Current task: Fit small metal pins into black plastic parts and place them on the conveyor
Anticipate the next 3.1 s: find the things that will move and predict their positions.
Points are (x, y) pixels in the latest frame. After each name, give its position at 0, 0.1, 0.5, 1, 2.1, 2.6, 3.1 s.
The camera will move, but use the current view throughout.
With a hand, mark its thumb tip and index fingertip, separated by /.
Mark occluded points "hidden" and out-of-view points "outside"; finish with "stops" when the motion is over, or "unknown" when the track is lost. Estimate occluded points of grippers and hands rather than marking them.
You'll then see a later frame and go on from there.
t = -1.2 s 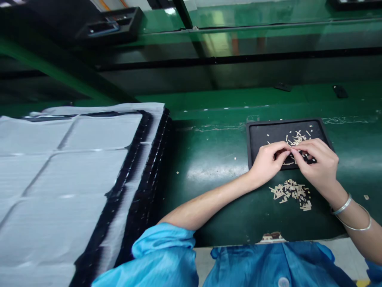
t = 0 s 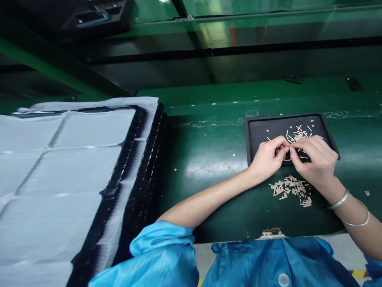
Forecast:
small black plastic part: (289, 146) (290, 146) (288, 143) (290, 148) (294, 148) (300, 140) (306, 138)
left hand: (289, 149)/(289, 153) (290, 149)/(288, 153) (291, 140)/(285, 146) (295, 143)/(286, 151) (302, 150)/(288, 151) (295, 144)/(280, 159) (294, 145)/(276, 159)
right hand: (293, 148)/(289, 151) (293, 148)/(290, 151) (305, 139)/(299, 138) (296, 150)/(293, 151) (294, 149)/(296, 152) (301, 143)/(303, 146) (306, 140)/(309, 144)

